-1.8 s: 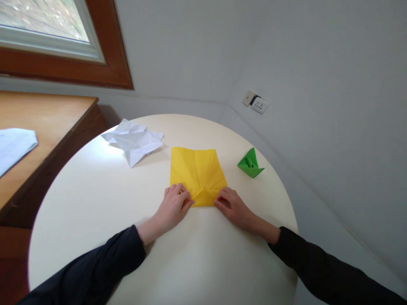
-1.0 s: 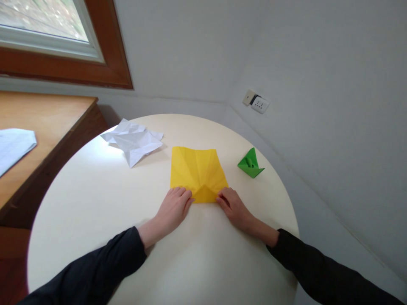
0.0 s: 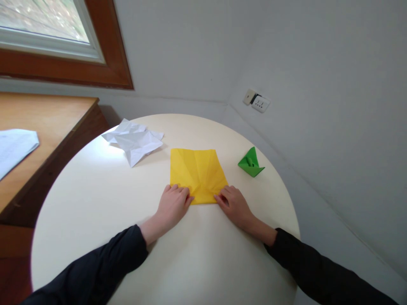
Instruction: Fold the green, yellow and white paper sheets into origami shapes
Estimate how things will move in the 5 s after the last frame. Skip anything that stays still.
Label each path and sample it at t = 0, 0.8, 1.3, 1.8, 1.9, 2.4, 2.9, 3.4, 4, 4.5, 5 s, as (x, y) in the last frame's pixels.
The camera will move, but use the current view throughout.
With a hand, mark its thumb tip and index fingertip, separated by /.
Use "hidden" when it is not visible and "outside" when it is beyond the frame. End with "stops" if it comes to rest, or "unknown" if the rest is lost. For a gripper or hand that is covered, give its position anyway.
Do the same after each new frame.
left hand: (192, 196)/(187, 200) (193, 201)/(208, 194) (189, 203)/(206, 194) (195, 200)/(201, 196) (197, 200)/(201, 194) (197, 199)/(200, 187) (184, 199)/(195, 186) (188, 201)/(193, 196) (191, 200)/(195, 191) (191, 202)/(193, 188) (185, 194)/(182, 179)
right hand: (216, 195)/(222, 203) (216, 195)/(221, 202) (224, 195)/(221, 197) (215, 213)/(205, 203) (211, 219)/(199, 208) (204, 221)/(196, 207) (204, 214)/(196, 206) (206, 210)/(195, 203) (199, 209)/(194, 198) (201, 205)/(190, 194) (200, 205)/(190, 197)

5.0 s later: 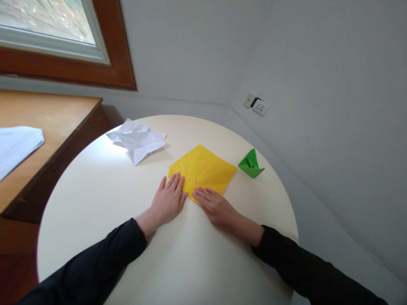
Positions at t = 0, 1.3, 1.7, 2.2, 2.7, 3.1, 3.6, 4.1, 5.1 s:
left hand: (186, 192)/(183, 178) (184, 204)/(190, 191) (183, 201)/(187, 192) (184, 200)/(188, 190) (185, 202)/(190, 189) (185, 202)/(190, 189) (191, 200)/(191, 185) (192, 198)/(191, 185) (189, 189)/(193, 187)
right hand: (201, 204)/(191, 195) (195, 183)/(201, 189) (195, 182)/(200, 187) (195, 181)/(198, 185) (196, 179)/(199, 183) (196, 180)/(199, 182) (197, 180)/(200, 183) (197, 180)/(201, 184) (200, 180)/(211, 183)

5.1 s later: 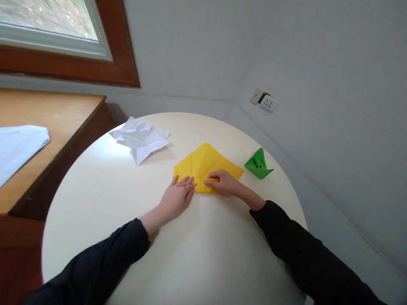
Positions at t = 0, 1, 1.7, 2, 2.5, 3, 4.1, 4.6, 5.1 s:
yellow paper sheet: (207, 169) (207, 170) (207, 171) (207, 171) (208, 171) (208, 171) (216, 193) (222, 209) (231, 231)
right hand: (205, 181)/(216, 184) (204, 183)/(209, 183) (215, 188)/(213, 176) (222, 183)/(220, 176) (201, 210)/(197, 193) (216, 212)/(210, 195) (206, 228)/(199, 215) (236, 219)/(227, 204) (215, 190)/(210, 186)

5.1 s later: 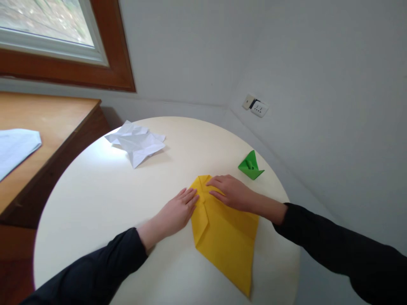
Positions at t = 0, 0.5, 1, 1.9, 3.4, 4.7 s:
right hand: (210, 191)/(205, 188) (197, 194)/(195, 184) (201, 187)/(202, 186) (204, 189)/(198, 189) (206, 196)/(201, 193) (205, 197)/(200, 191)

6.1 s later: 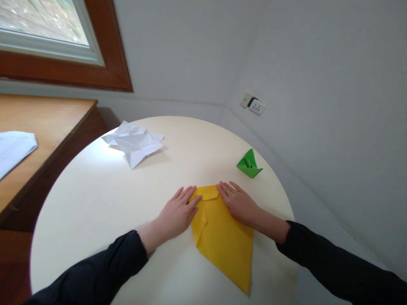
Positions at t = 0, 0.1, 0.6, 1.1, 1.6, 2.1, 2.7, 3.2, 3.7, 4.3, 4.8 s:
yellow paper sheet: (225, 233) (224, 233) (225, 230) (226, 228) (228, 228) (228, 223) (236, 214) (236, 215) (235, 216) (229, 208) (224, 207)
left hand: (196, 207)/(202, 197) (197, 207)/(202, 197) (198, 208)/(202, 195) (185, 202)/(196, 198) (189, 201)/(196, 201) (190, 201)/(195, 202) (192, 199)/(192, 204) (192, 198)/(195, 202) (192, 196)/(195, 198) (192, 195)/(193, 195) (193, 198)/(195, 195)
right hand: (228, 198)/(216, 187) (230, 197)/(218, 186) (218, 211)/(205, 198) (216, 211)/(204, 200) (216, 211)/(203, 200) (216, 213)/(201, 204) unknown

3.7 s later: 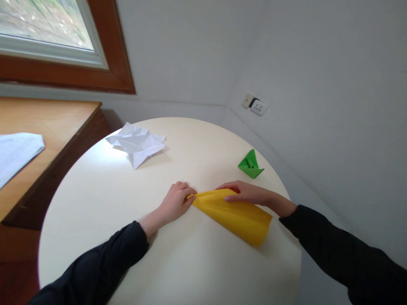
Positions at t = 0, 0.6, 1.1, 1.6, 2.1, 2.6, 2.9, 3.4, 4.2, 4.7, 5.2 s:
yellow paper sheet: (237, 215) (231, 208) (226, 207) stops
left hand: (194, 196)/(197, 198) (193, 195)/(195, 195) (195, 198)/(196, 195) (194, 197)/(197, 195) (193, 197)/(192, 200) (192, 196)/(192, 200) (192, 197)/(192, 201) (189, 200)/(191, 203) (199, 215)/(205, 206) (204, 219)/(205, 203) (204, 220)/(205, 203)
right hand: (224, 200)/(213, 193) (209, 198)/(214, 192) (209, 197)/(214, 194) (208, 198)/(207, 193) (204, 196)/(205, 197) (208, 195)/(212, 197) (209, 195)/(212, 199) (213, 199)/(211, 199) (218, 202)/(212, 199) (230, 203)/(218, 198) (253, 204)/(237, 198)

